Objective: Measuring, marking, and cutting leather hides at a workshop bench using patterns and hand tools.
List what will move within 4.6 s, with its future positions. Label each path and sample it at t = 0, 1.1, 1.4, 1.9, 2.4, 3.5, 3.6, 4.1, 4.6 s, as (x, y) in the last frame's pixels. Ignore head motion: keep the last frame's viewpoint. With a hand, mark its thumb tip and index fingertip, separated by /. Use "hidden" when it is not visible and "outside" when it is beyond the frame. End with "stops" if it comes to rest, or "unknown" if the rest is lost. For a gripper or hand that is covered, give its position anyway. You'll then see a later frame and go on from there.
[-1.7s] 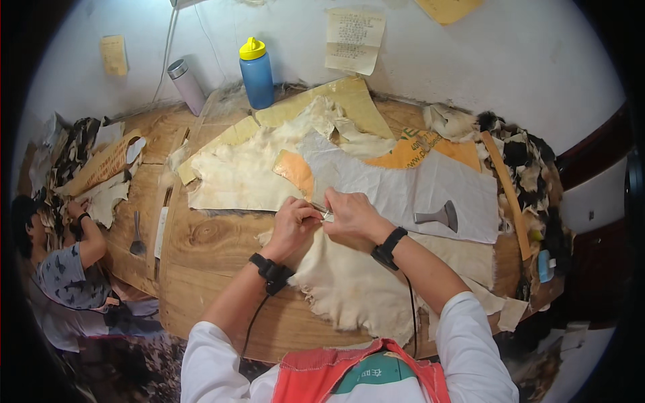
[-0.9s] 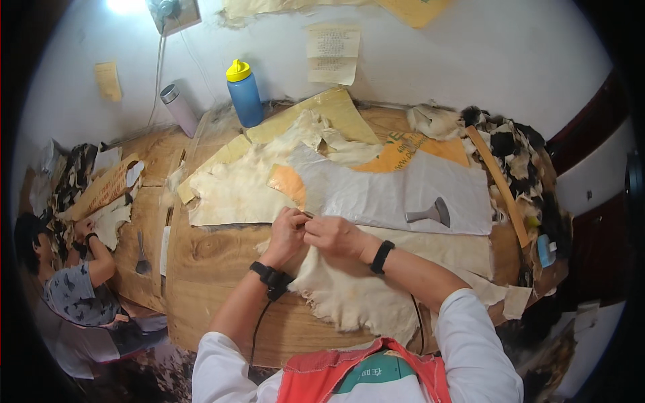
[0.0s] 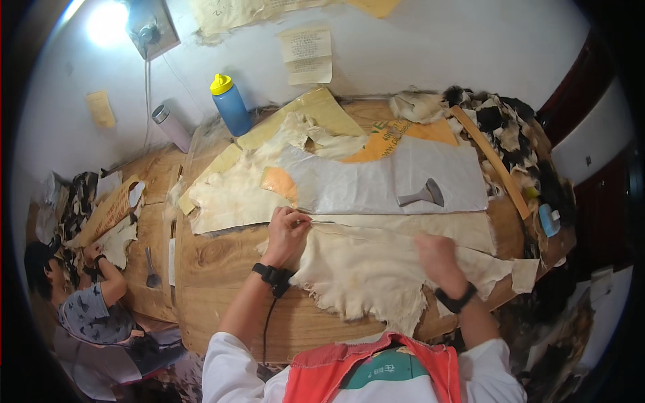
needle with white thread: (373, 231) (314, 245) (330, 242) (320, 242) (331, 235) (323, 237) (316, 237) (320, 252) (315, 259)
left hand: (309, 225)/(308, 220) (313, 236)/(315, 236) (312, 222)/(313, 222) (313, 222)/(312, 215) (309, 224)/(311, 219) (318, 250)/(322, 244) (308, 229)/(308, 225) (321, 254)/(324, 245) (306, 222)/(305, 219)
right hand: (423, 244)/(424, 248) (327, 247)/(325, 250) (335, 259)/(335, 257) (333, 257)/(334, 256) (347, 258)/(352, 256) (330, 246)/(331, 247) (328, 254)/(333, 254) (329, 243)/(329, 247) (328, 306)/(337, 304)

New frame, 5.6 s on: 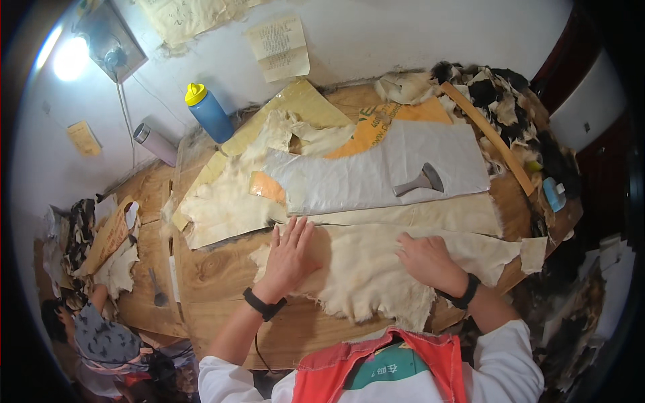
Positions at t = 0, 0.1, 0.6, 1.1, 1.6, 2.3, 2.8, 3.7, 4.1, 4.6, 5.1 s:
needle with white thread: (397, 244) (387, 243) (338, 239) (446, 245) (479, 242) (516, 306) (597, 257) (468, 229) (475, 236) (469, 236) (462, 237)
left hand: (317, 263)/(310, 224) (324, 264)/(312, 218) (330, 270)/(322, 227) (329, 267)/(316, 224) unknown
right hand: (396, 258)/(400, 248) (372, 246)/(369, 228) (335, 236)/(340, 238) (441, 236)/(447, 243) (477, 243)/(483, 242) (564, 291)/(570, 286) unknown

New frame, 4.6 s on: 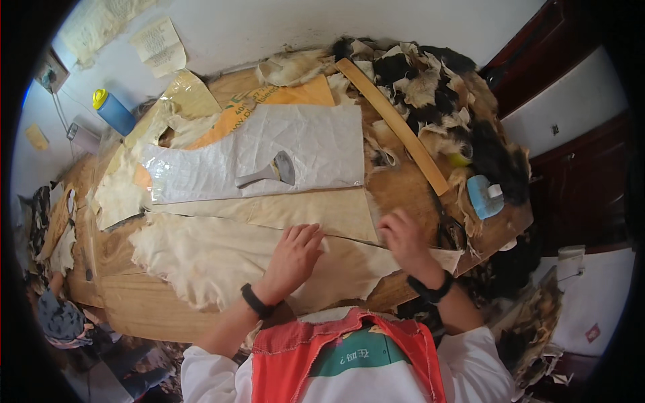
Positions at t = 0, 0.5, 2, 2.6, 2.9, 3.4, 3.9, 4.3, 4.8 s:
needle with white thread: (340, 236) (331, 235) (331, 223) (329, 231) (326, 228) (331, 220) (322, 227) (318, 228) (391, 265)
left hand: (320, 255)/(322, 232) (318, 240)/(322, 227) (322, 234)/(323, 230) stops
right hand: (385, 230)/(385, 226) (337, 239)/(343, 227) (336, 227)/(338, 219) (335, 233)/(337, 215) (333, 235)/(332, 221) (336, 224)/(339, 218) (332, 239)/(330, 224) (330, 242)/(328, 236) (421, 267)/(421, 269)

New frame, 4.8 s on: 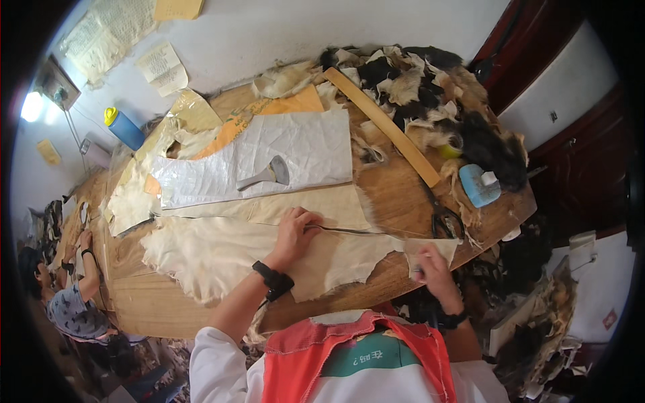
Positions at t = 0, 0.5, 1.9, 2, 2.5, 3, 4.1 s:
needle with white thread: (388, 258) (343, 241) (318, 245) (323, 248) (315, 245) (327, 253) (382, 240)
left hand: (319, 230)/(319, 222) (316, 228)/(316, 222) (315, 229)/(316, 222) (328, 260)/(334, 251) (315, 236)/(320, 232) (316, 224)/(313, 223) (325, 263)/(323, 215)
right hand: (418, 258)/(418, 260) (348, 247)/(355, 245) (325, 264)/(324, 266) (336, 236)/(332, 238) (324, 250)/(319, 252) (338, 276)/(347, 277) (382, 241)/(389, 239)

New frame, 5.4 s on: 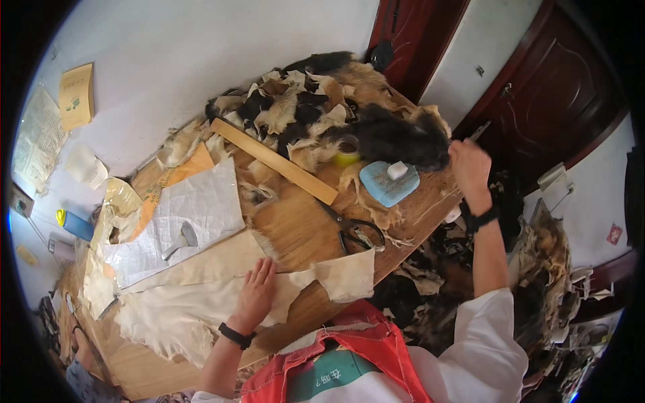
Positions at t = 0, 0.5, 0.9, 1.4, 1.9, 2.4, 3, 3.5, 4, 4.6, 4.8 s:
large cream hide with ragged edge: (197, 312) (197, 312) (197, 312) (197, 312) (197, 312) (200, 313) (185, 313) (185, 316) (187, 324) (185, 318) (188, 317)
needle with white thread: (448, 151) (436, 162) (416, 159) (416, 159) (416, 159) (416, 159) (416, 159) (416, 159) (416, 159) hidden hidden
left hand: (269, 289)/(272, 265) (273, 294)/(279, 270) (259, 316)/(228, 289) (207, 314)/(179, 287) (214, 320)/(186, 294) (227, 353)/(220, 333) (223, 351)/(214, 341) (223, 342)/(219, 341) (230, 348)/(230, 353) (209, 348)/(213, 354) (220, 341)/(223, 339)
right hand: (448, 152)/(448, 155) (398, 166)/(395, 165) (343, 166)/(338, 152) (197, 240)/(197, 238) (199, 246)/(189, 238) (216, 307)/(194, 291) (192, 313)/(173, 295) (192, 323)/(169, 302) (192, 324)/(168, 303) (179, 320)/(160, 307) (186, 310)/(165, 298)

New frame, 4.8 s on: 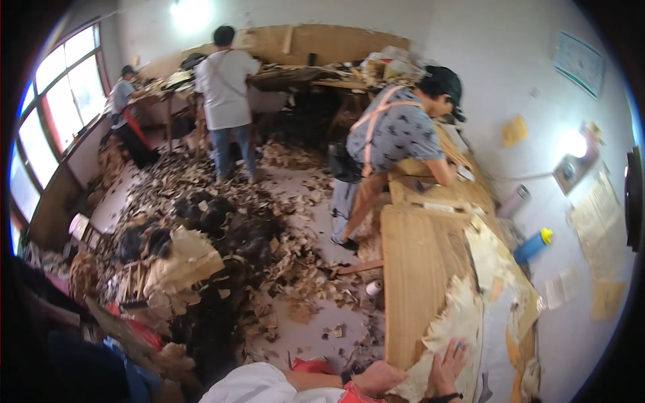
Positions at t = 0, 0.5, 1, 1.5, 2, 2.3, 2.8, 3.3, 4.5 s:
large cream hide with ragged edge: (435, 363) (445, 338) stops
left hand: (402, 381)/(398, 379) (376, 369)/(373, 368) (254, 392)/(252, 393) (270, 397)/(269, 397) (278, 401)/(274, 400) (275, 402)/(271, 402) (275, 397)/(271, 397) (277, 388)/(273, 387) (283, 384)/(279, 384)
right hand: (437, 357)/(456, 341) (441, 350)/(459, 336) (442, 343)/(458, 328) (443, 338)/(459, 323) (443, 337)/(460, 323) (446, 334)/(461, 320) (443, 337)/(459, 323) (437, 341)/(455, 325) (438, 343)/(456, 328)

